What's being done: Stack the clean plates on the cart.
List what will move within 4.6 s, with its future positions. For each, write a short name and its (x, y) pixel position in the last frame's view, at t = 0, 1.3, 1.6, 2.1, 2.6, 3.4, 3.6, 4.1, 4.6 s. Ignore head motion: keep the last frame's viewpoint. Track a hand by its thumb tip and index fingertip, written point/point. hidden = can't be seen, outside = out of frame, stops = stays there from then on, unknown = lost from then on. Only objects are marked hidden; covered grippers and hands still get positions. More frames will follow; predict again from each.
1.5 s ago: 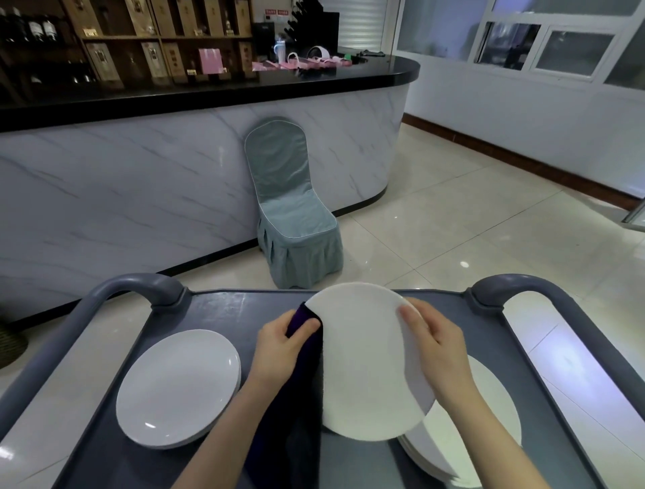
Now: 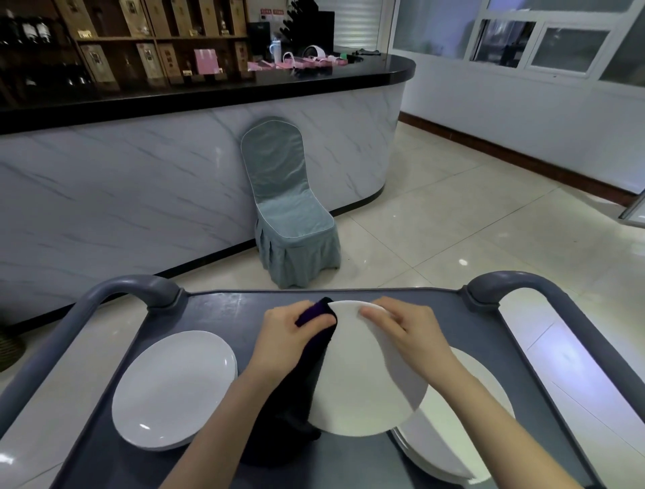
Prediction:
white round plate: (363, 368) (340, 337) (351, 365) (353, 364) (346, 371) (337, 361) (341, 365) (337, 365) (335, 332)
purple and dark grey cloth: (292, 398) (295, 404) (280, 395) (282, 390) (279, 396) (265, 397) (266, 388) (260, 394) (279, 401)
left hand: (330, 315)/(317, 329) (285, 311)/(287, 338) (320, 314)/(309, 329) (305, 321)/(305, 332) (294, 336)/(292, 353) (304, 316)/(298, 330) (310, 315)/(302, 330) (302, 315)/(298, 328) (275, 315)/(286, 331)
right hand: (364, 306)/(369, 326) (398, 319)/(380, 336) (362, 306)/(360, 314) (374, 307)/(387, 337) (372, 316)/(385, 345) (344, 308)/(348, 313) (343, 305)/(363, 328) (341, 308)/(342, 304) (378, 302)/(373, 312)

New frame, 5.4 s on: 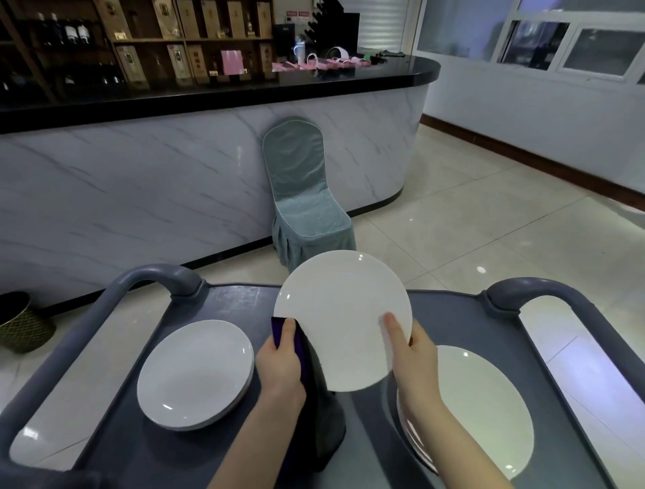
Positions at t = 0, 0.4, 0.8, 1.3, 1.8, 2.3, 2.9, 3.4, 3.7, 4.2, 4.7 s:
white round plate: (343, 321) (339, 323) (328, 310) (350, 331) (355, 342) (360, 345) (370, 332) (370, 296) (365, 291) (364, 296) (357, 307)
purple and dark grey cloth: (312, 401) (277, 387) (302, 356) (298, 331) (306, 360) (305, 377) (301, 371) (295, 374) (288, 368) (311, 350) (319, 346)
left hand: (289, 317)/(300, 327) (279, 295)/(290, 310) (292, 267)/(319, 278) (345, 315)/(346, 272) (333, 307)/(332, 267) (323, 319)/(324, 280) (321, 332)/(320, 295) (346, 382)/(337, 331) (319, 354)/(306, 306) (358, 363)/(360, 318) (366, 325)/(368, 287)
right hand: (388, 315)/(383, 309) (374, 361)/(349, 349) (343, 353)/(329, 326) (363, 318)/(350, 327) (363, 326)/(359, 345) (384, 328)/(372, 340) (404, 319)/(388, 326) (414, 292)/(395, 289) (414, 284)/(394, 279) (401, 291)/(381, 289) (377, 308)/(361, 300)

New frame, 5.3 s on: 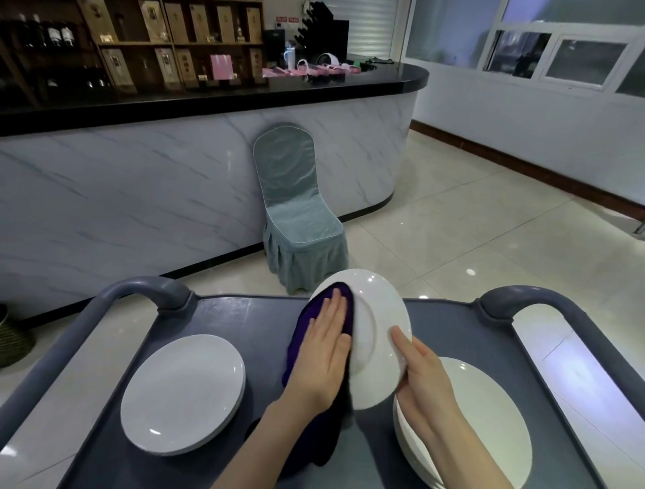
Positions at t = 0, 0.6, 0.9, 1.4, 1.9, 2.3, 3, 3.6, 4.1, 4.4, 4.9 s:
white round plate: (363, 338) (366, 331) (363, 342) (361, 350) (293, 338) (239, 358) (189, 386) (184, 390) stops
white round plate: (472, 422) (472, 422) (472, 422) (472, 422) (472, 422) (472, 422) (472, 422) (472, 422) (472, 422) (472, 422) (447, 425)
purple and dark grey cloth: (310, 373) (309, 376) (306, 379) (302, 401) (298, 417) stops
left hand: (343, 333)/(341, 296) (339, 361)/(346, 326) (335, 341)/(336, 307) (332, 355)/(327, 319) (253, 310)/(260, 308) (186, 361)/(187, 342) (127, 400)/(130, 378) (124, 403)/(118, 385) (285, 370)/(292, 359) (387, 390)/(381, 372) (411, 426)/(409, 390)
right hand: (390, 328)/(373, 325) (400, 324)/(382, 321) (392, 329)/(375, 328) (384, 340)/(368, 340) (298, 382)/(292, 356) (276, 355)/(292, 324) (243, 390)/(239, 369) (240, 383)/(237, 367) (356, 372)/(351, 362) (456, 402)/(461, 377) (503, 443)/(506, 400)

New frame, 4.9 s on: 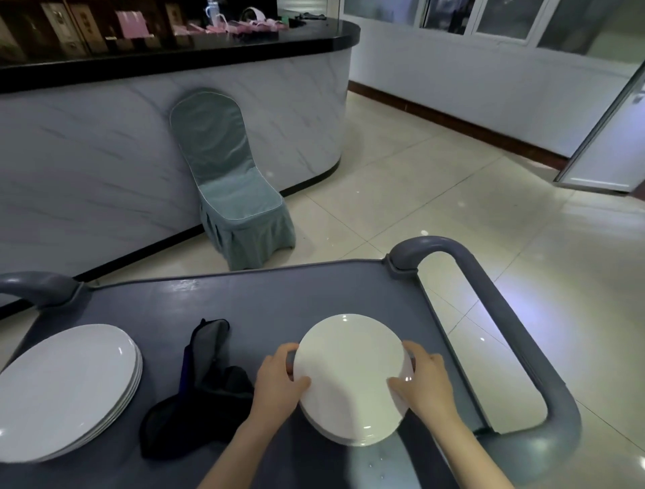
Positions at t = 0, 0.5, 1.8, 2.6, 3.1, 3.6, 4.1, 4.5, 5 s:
white round plate: (353, 376) (330, 361) (270, 338) (264, 326) (265, 327) (266, 333) (273, 338) (273, 364) (269, 353)
purple and dark grey cloth: (200, 395) (200, 395) (188, 360) (189, 389) (201, 391) (205, 388) (198, 380) (183, 394) (169, 393)
left hand: (305, 383)/(305, 350) (274, 369)/(270, 339) (224, 372)/(242, 354) (212, 344)/(209, 302) (219, 328)/(211, 287) (229, 333)/(228, 291) (239, 315)/(233, 269) (220, 306)/(220, 301) (210, 297)/(199, 308)
right hand: (390, 384)/(398, 345) (367, 355)/(365, 332) (301, 321)/(292, 313) (298, 297)/(282, 294) (291, 298)/(277, 292) (284, 306)/(274, 299) (255, 320)/(241, 305) (235, 308)/(221, 302) (250, 293)/(232, 294)

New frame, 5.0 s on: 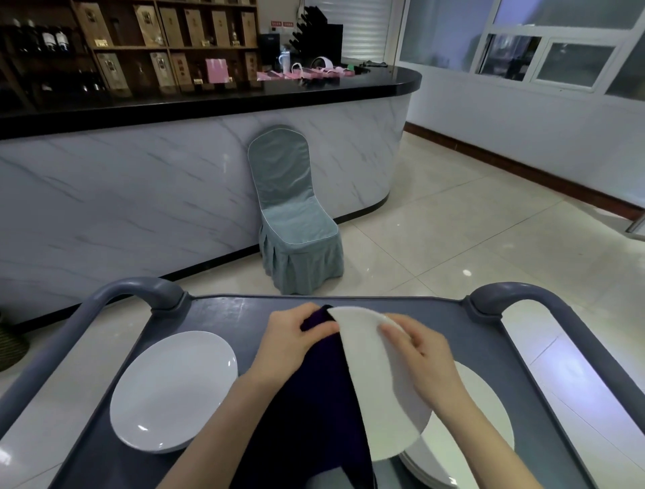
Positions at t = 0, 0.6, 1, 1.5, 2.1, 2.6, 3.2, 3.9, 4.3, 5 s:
white round plate: (377, 383) (375, 408) (358, 336) (358, 392) (359, 369) (356, 349) (359, 387) (352, 355) (361, 373) (350, 384)
purple and dark grey cloth: (310, 408) (306, 417) (315, 404) (295, 391) (285, 406) (285, 402) (284, 404) (280, 411) (285, 404) (270, 403)
left hand: (339, 323)/(331, 332) (345, 351)/(337, 351) (301, 328)/(314, 335) (333, 335)/(332, 346) (304, 329)/(305, 344) (309, 309)/(311, 323) (335, 333)/(324, 346) (292, 331)/(296, 347) (309, 327)/(310, 337) (320, 330)/(310, 340)
right hand: (381, 324)/(369, 323) (362, 339)/(350, 339) (415, 321)/(402, 317) (361, 332)/(362, 349) (390, 313)/(389, 338) (399, 298)/(410, 336) (354, 328)/(372, 350) (392, 304)/(394, 334) (366, 309)/(383, 335) (346, 325)/(372, 346)

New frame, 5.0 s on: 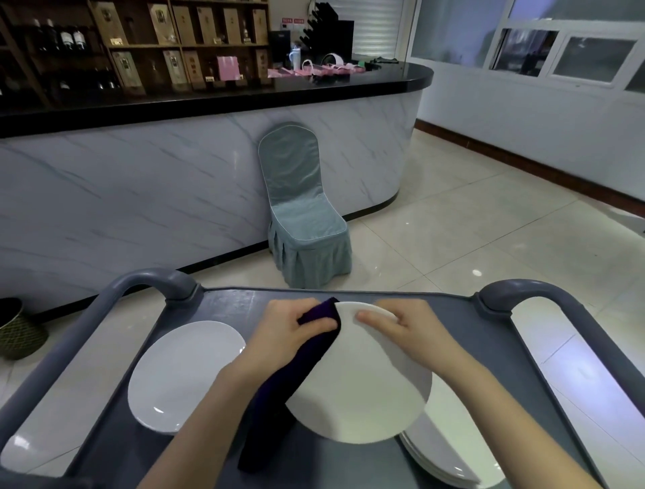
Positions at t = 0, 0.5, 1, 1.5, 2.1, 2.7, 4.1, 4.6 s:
white round plate: (359, 372) (366, 366) (364, 384) (336, 316) (354, 361) (350, 371) (316, 315) (329, 324)
purple and dark grey cloth: (281, 388) (288, 392) (288, 397) (299, 397) (285, 395) (279, 387) (283, 393) (268, 383)
left hand: (331, 320)/(320, 329) (320, 318)/(317, 326) (337, 329)/(325, 336) (280, 308)/(289, 320) (294, 317)/(302, 327) (325, 317)/(320, 329) (268, 318)/(275, 332) (267, 300)/(285, 307)
right hand: (356, 315)/(381, 336) (371, 302)/(394, 329) (359, 320)/(387, 347) (391, 294)/(389, 297) (373, 302)/(392, 332) (346, 319)/(358, 334) (352, 347)/(365, 298) (361, 365)/(328, 348)

